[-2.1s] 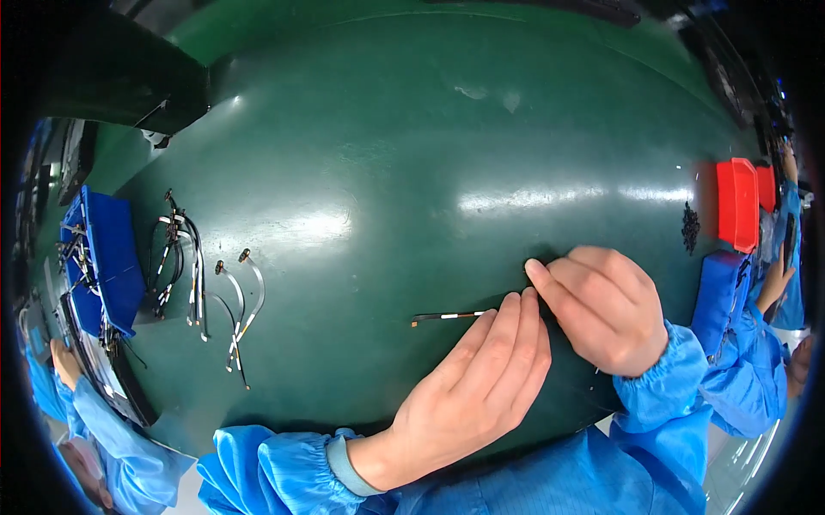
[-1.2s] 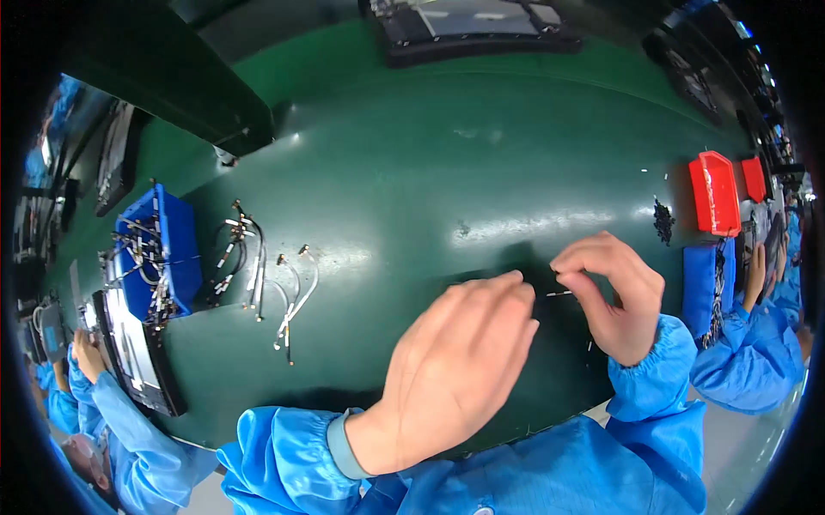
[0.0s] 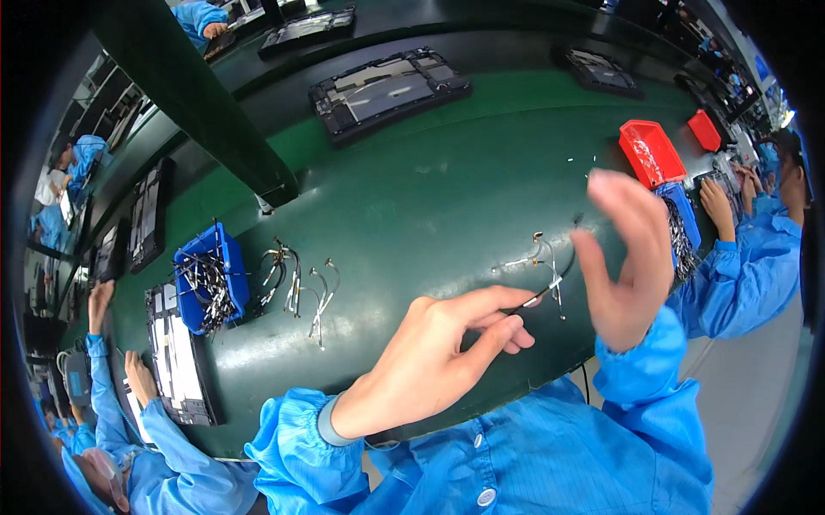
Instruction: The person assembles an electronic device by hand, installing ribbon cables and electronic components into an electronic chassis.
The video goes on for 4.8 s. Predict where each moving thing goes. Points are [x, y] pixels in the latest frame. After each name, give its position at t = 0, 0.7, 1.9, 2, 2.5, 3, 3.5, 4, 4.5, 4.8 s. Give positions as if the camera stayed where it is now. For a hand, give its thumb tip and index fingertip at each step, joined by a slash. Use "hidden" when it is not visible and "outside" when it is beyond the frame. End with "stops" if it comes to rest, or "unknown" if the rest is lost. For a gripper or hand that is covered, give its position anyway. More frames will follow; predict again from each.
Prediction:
black tablet chassis with silver panels: [388, 93] [388, 93] [353, 105] [347, 109] [453, 272] [454, 286] stops
thin black ribbon cable: [554, 283] [535, 290] hidden hidden [424, 373] [470, 363] [431, 288] [429, 291] stops
left hand: [517, 327]/[529, 299] [526, 324]/[541, 301] [310, 119]/[311, 125] [314, 117]/[315, 122] [417, 404]/[435, 393] [455, 394]/[469, 376] [393, 364]/[392, 335] [399, 346]/[403, 326] [424, 343]/[428, 326] [422, 339]/[429, 325]
right hand: [570, 248]/[576, 197] [552, 299]/[553, 280] [425, 79]/[428, 63] [420, 80]/[424, 63] [476, 163]/[445, 141] [473, 346]/[442, 340] [430, 304]/[414, 271] [433, 292]/[419, 274] [434, 284]/[419, 275] [433, 276]/[423, 269]

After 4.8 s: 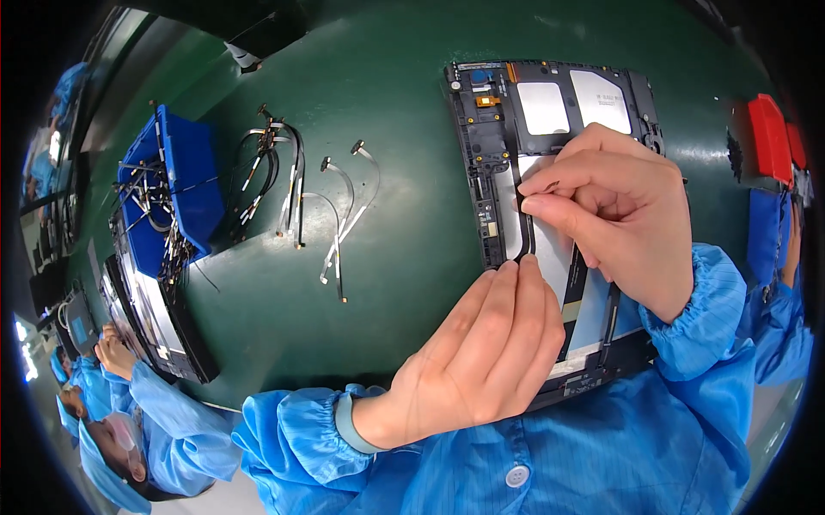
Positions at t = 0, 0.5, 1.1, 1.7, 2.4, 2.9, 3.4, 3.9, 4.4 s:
black tablet chassis with silver panels: [561, 225] [561, 225] [575, 238] [627, 197] outside outside stops
black tablet chassis with silver panels: hidden hidden hidden hidden outside outside [534, 168] [545, 188] [545, 188]
thin black ribbon cable: [530, 234] [530, 236] [526, 242] [543, 198] hidden hidden hidden hidden hidden
thin black ribbon cable: [654, 214] [654, 214] [654, 214] [654, 214] [654, 214] [654, 214] [654, 214] [682, 196] [741, 272]
left hand: [508, 303]/[526, 287] [505, 302]/[527, 287] [476, 318]/[470, 271] [484, 250]/[482, 244] outside outside [460, 359]/[455, 307] [554, 437]/[571, 404] [689, 269]/[708, 239]
right hand: [544, 201]/[531, 187] [563, 234]/[541, 208] [663, 269]/[677, 215] [694, 326]/[753, 240] unknown

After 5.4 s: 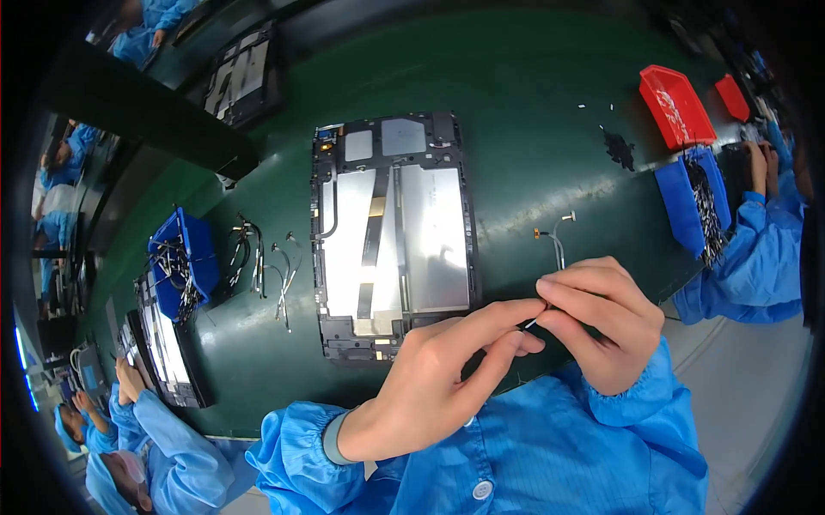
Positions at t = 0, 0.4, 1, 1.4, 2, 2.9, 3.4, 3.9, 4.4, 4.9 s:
thin black ribbon cable: [531, 322] [541, 306] [348, 322] [360, 324] [382, 328] [389, 262] [384, 260] [381, 254] [385, 249] [380, 245]
left hand: [506, 335]/[526, 302] [519, 338]/[531, 313] [356, 339]/[367, 337] [351, 346]/[365, 344] [397, 403]/[408, 392] [352, 328]/[355, 296] [352, 316]/[353, 293] [377, 307]/[381, 284] [375, 294]/[381, 276] [375, 286]/[379, 274]
right hand: [546, 315]/[544, 288] [536, 339]/[546, 313] [685, 99]/[688, 90] [691, 94]/[687, 87] [416, 335]/[379, 323] [391, 259]/[372, 256] [385, 245]/[361, 230] [385, 228]/[369, 226] [384, 222]/[372, 219] [377, 220]/[365, 215]

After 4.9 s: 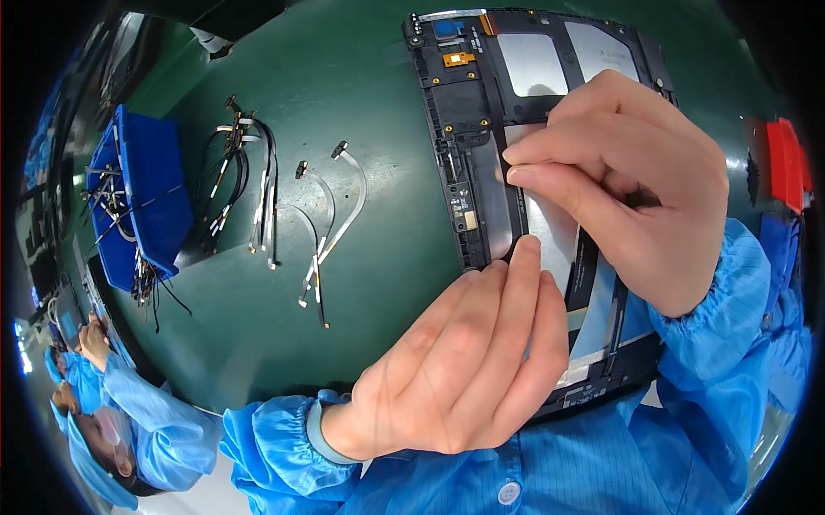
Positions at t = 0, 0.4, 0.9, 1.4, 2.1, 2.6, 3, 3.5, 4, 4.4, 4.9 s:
black tablet chassis with silver panels: [548, 212] [548, 212] [548, 212] [548, 212] [574, 231] [578, 79] outside hidden hidden hidden hidden
thin black ribbon cable: [520, 206] [518, 200] [518, 198] [526, 210] [502, 208] outside hidden hidden hidden hidden hidden
ribbon cable with gold connector: [688, 238] [688, 238] [688, 238] [688, 238] [688, 238] [688, 238] [670, 240] [687, 210] [673, 278] [679, 245] [679, 245]
ribbon cable with gold connector: [698, 290] [698, 290] [698, 290] [698, 290] [698, 290] [698, 290] [698, 290] [695, 256] [604, 212] [609, 222] [609, 222]
left hand: [501, 281]/[525, 272] [502, 282]/[521, 275] [509, 290]/[522, 272] [494, 304]/[518, 285] [464, 302]/[434, 230] outside outside [668, 324]/[697, 297] [580, 299]/[612, 273] [651, 311]/[669, 302] [647, 321]/[668, 313]
right hand: [538, 166]/[526, 153] [541, 163]/[532, 147] [545, 170]/[537, 164] [568, 215]/[542, 157] [631, 313]/[665, 256] [721, 243]/[728, 219] [691, 253]/[698, 245] [713, 233]/[720, 213] [692, 260]/[695, 241] [763, 176]/[764, 153] [759, 165]/[754, 138]

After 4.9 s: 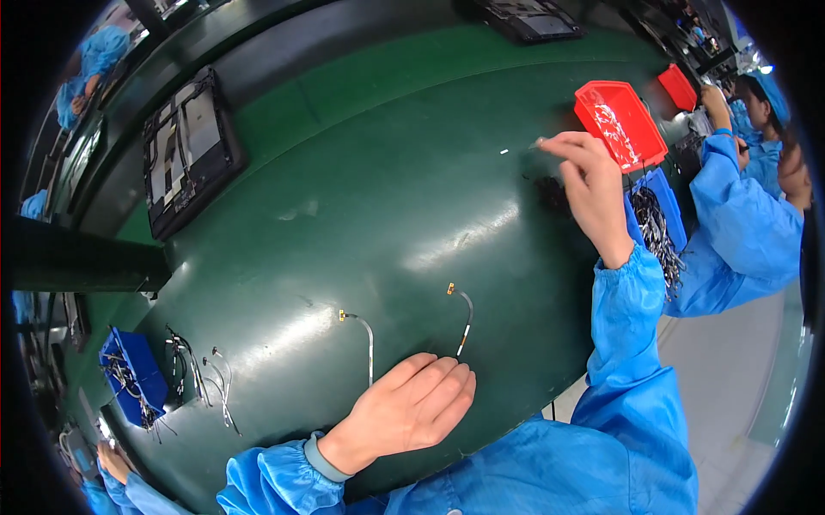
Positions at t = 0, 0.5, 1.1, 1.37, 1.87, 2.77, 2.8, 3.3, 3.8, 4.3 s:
ribbon cable with gold connector: [469, 315] [469, 315] [469, 315] [469, 315] [469, 315] [469, 315] [469, 315] [469, 315] [467, 310] [447, 291]
left hand: [448, 388]/[466, 375] [448, 390]/[465, 377] [443, 387]/[460, 375] [442, 389]/[461, 378] [445, 390]/[463, 380] [445, 392]/[452, 387] [444, 392]/[451, 387] [447, 396]/[462, 384] [444, 369]/[452, 350] [458, 338]/[466, 311]
right hand: [564, 167]/[545, 146] [565, 165]/[545, 135] [548, 159]/[527, 124] [534, 166]/[516, 134] [629, 115]/[615, 94] [549, 164]/[508, 142] [548, 163]/[507, 142] [646, 114]/[653, 113] [555, 179]/[562, 170] [655, 128]/[658, 128]

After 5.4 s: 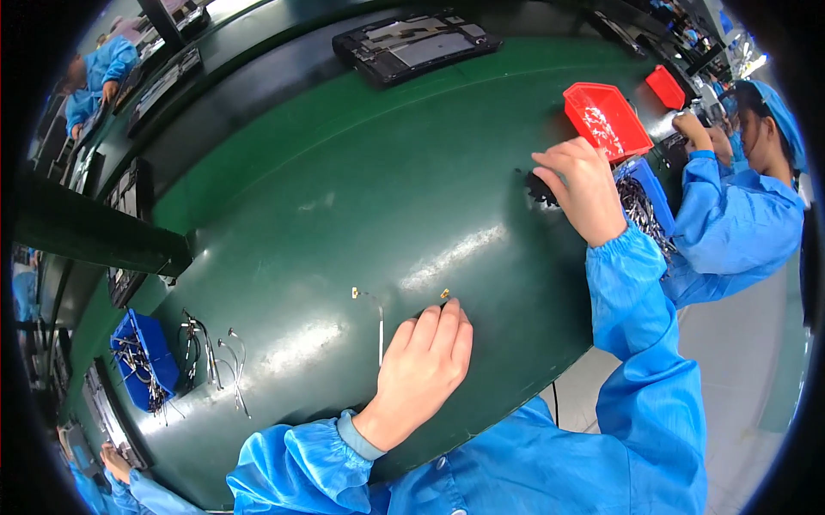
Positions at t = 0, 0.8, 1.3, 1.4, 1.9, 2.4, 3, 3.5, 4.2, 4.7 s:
ribbon cable with gold connector: [447, 296] [433, 310] [436, 311] [441, 309] hidden hidden [474, 383] [454, 342] [425, 319] [466, 185]
left hand: [447, 339]/[454, 313] [429, 351]/[435, 326] [432, 349]/[436, 330] [433, 350]/[437, 332] [438, 352]/[434, 346] [434, 376]/[440, 346] [455, 414]/[466, 368] [448, 397]/[463, 356] [401, 339]/[407, 332] [440, 205]/[450, 210]
right hand: [541, 173]/[539, 162] [484, 233]/[475, 219] [457, 277]/[454, 264] [449, 293]/[443, 280] [457, 305]/[436, 295] [448, 307]/[432, 300] [488, 335]/[463, 322] [479, 368]/[465, 350] [595, 129]/[589, 119] [623, 115]/[610, 110]

